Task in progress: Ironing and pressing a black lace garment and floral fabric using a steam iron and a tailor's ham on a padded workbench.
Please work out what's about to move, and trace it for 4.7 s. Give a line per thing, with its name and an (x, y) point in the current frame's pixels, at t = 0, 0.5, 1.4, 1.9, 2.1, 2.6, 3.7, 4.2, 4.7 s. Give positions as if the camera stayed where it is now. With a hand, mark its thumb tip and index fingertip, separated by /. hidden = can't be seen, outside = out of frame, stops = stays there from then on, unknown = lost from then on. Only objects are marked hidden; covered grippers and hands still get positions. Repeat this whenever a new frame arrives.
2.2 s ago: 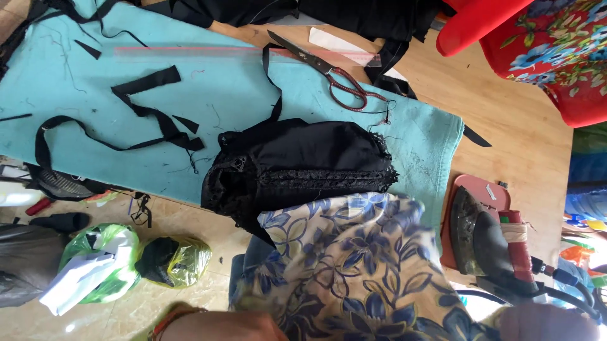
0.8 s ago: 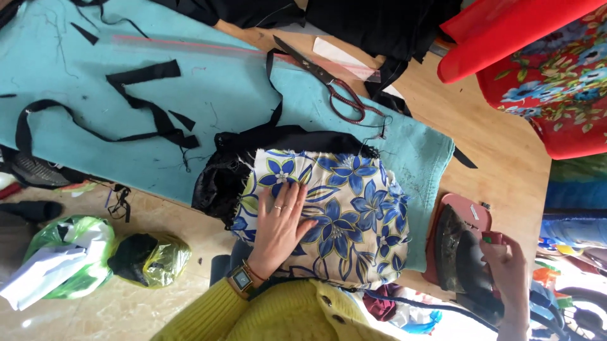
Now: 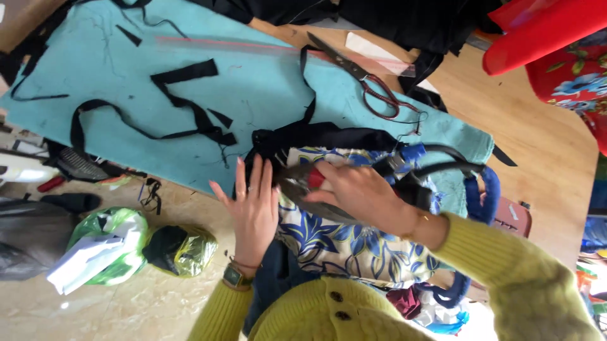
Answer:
blue and white floral cloth: (351, 232) (351, 232) (351, 232) (351, 232) (351, 232) (351, 232) (367, 214) (404, 197) (431, 146)
steam iron with red handle: (346, 192) (346, 196) (339, 184) (408, 197) (374, 191) (390, 190) (506, 244) stops
black lace garment: (318, 142) (318, 142) (318, 142) (318, 142) (318, 142) (318, 142) (318, 142) (318, 142) (329, 193)
left hand: (278, 184)/(271, 162) (260, 156)/(264, 136) (268, 164)/(266, 144) (314, 199)/(305, 180) (299, 194)/(294, 177) (311, 198)/(305, 181) (334, 216)/(332, 216) (339, 220)/(338, 208) (286, 177)/(271, 176)
right hand: (308, 199)/(320, 170) (326, 195)/(336, 173) (304, 187)/(319, 161) (382, 199)/(392, 182) (347, 197)/(359, 178) (364, 193)/(379, 168) (508, 219)/(526, 203) (421, 202)/(416, 192) (432, 161)/(454, 134)

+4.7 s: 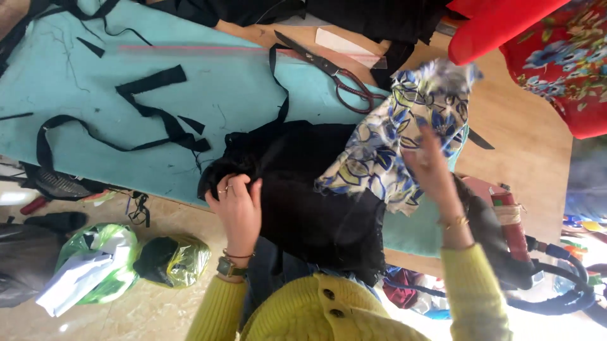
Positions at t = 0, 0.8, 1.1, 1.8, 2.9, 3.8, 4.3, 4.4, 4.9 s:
blue and white floral cloth: (406, 137) (413, 128) (420, 110) (426, 113) (426, 113) (426, 113) (426, 113) (424, 115) (427, 125)
black lace garment: (303, 194) (301, 191) (292, 192) (313, 184) (289, 172) (280, 168) stops
brown tailor's ham: hidden (367, 213) (367, 213) (395, 203) (384, 185) (383, 198) stops
left hand: (261, 181)/(246, 181) (286, 160)/(283, 144) (286, 138)/(266, 129) (283, 121)/(277, 124) (382, 247)/(380, 216) (342, 206)/(337, 169) (379, 229)/(377, 188) (379, 230)/(380, 190) (376, 222)/(375, 190)
right hand: (408, 153)/(427, 125) (421, 157)/(427, 140) (397, 154)/(402, 144) (410, 185)/(393, 180) (400, 165)/(407, 154) (379, 205)/(377, 184) (448, 144)/(455, 140) (459, 132)/(468, 133) (488, 114)/(488, 110)

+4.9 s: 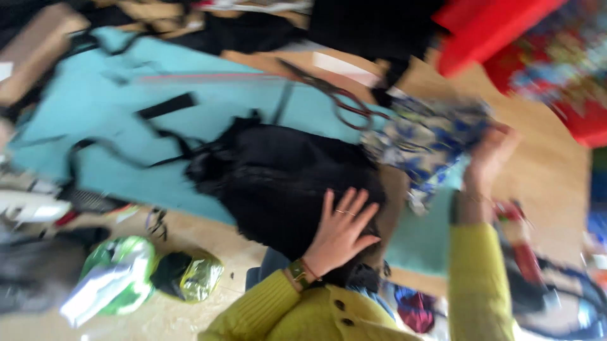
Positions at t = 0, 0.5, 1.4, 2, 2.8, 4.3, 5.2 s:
blue and white floral cloth: (429, 142) (386, 183) (439, 160) (443, 132) (371, 181) (360, 180) (360, 180)
steam iron with red handle: (512, 251) (512, 251) (512, 251) (512, 251) (512, 251) (417, 227) (381, 202)
left hand: (378, 238)/(375, 206) (398, 222)/(393, 163) (434, 173)/(442, 109) (401, 94)/(410, 77) (359, 236)/(357, 211) (341, 217)/(327, 191) (293, 191)/(279, 178)
right hand: (489, 131)/(490, 127) (410, 205)/(406, 203) (497, 142)/(482, 120) (533, 96)/(539, 79) (368, 230)/(369, 201) (402, 226)/(415, 203) (363, 209)/(378, 191)

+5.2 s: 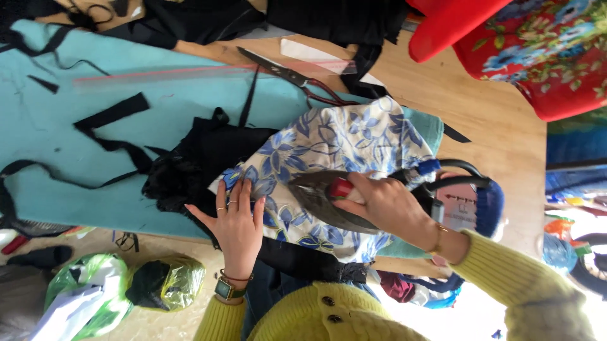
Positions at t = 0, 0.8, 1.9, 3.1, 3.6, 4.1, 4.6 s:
steam iron with red handle: (358, 201) (353, 203) (444, 229) (452, 252) stops
black lace garment: (211, 166) (211, 166) (211, 166) (211, 166) (211, 166) (272, 200) (202, 202)
left hand: (265, 195)/(249, 182) (287, 210)/(276, 189) (316, 235)/(312, 230) (312, 203)/(305, 172) (293, 210)/(279, 180) (226, 184)/(180, 172) (52, 170)/(52, 145)
right hand: (340, 206)/(354, 186) (349, 201)/(365, 177) (454, 190)/(469, 190) (419, 200)/(437, 181) (379, 197)/(376, 188) (387, 209)/(373, 197) (417, 206)/(395, 193)

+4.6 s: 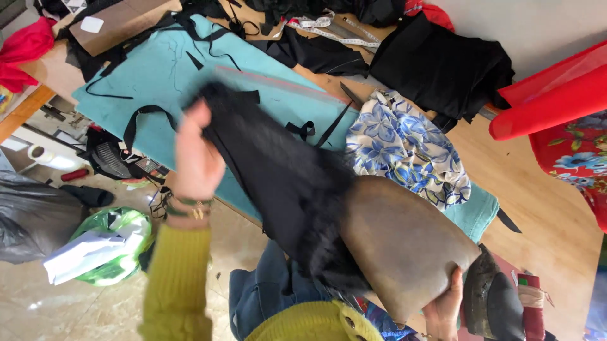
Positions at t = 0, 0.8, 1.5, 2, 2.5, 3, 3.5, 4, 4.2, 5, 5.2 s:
black lace garment: (285, 185) (286, 169) (276, 170) (252, 69) (296, 158) (302, 162) (351, 178) (340, 167) (350, 163) (341, 163) (336, 161)
brown tailor's ham: (403, 242) (399, 247) (373, 263) (373, 263) (373, 263) (373, 263) (392, 256) (368, 234) (356, 232) (349, 225) (349, 225)
left hand: (211, 115)/(218, 99) (320, 218)/(323, 213) (238, 169)/(236, 169) (175, 48)/(158, 39) (336, 242)/(342, 239) (342, 232)/(333, 222) (371, 231)/(370, 202) (354, 227)/(321, 187) (351, 214)/(349, 165) (397, 259)/(409, 226) (399, 260)/(409, 229)
right hand: (459, 269)/(437, 252) (438, 248)/(445, 237) (305, 142)/(303, 144) (359, 33)/(348, 34) (392, 174)/(383, 169) (399, 186)/(394, 181) (448, 224)/(445, 221) (413, 241)/(420, 232) (384, 274)/(381, 248) (413, 202)/(409, 212) (408, 200)/(408, 209)

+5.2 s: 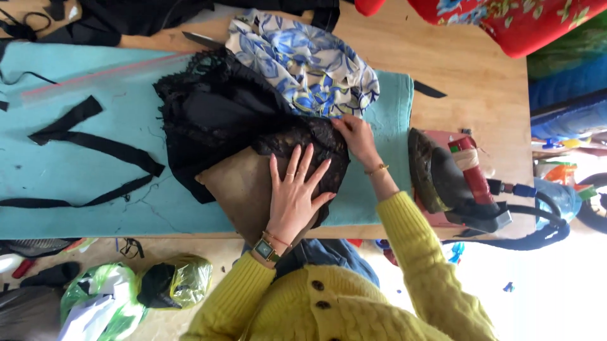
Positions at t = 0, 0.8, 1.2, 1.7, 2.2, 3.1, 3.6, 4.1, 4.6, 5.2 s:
steam iron with red handle: (453, 180) (453, 180) (445, 188) (435, 198) (431, 183) (336, 159) (348, 157) (344, 147) (416, 188) (459, 180)
left hand: (336, 194)/(330, 159) (334, 195)/(320, 158) (332, 190)/(314, 156) (297, 173)/(281, 145) (295, 173)/(280, 143) (294, 171)/(279, 145) (293, 167)/(278, 147) (293, 165)/(276, 150) (292, 166)/(277, 150) (287, 169)/(270, 148)
right hand: (332, 122)/(337, 129) (416, 147)/(426, 123) (399, 100)/(402, 95) (451, 167)/(450, 157) (446, 162)/(455, 153) (348, 163)/(358, 144) (350, 158)/(366, 142) (335, 126)/(355, 116) (407, 175)/(420, 167) (468, 163)/(478, 156)

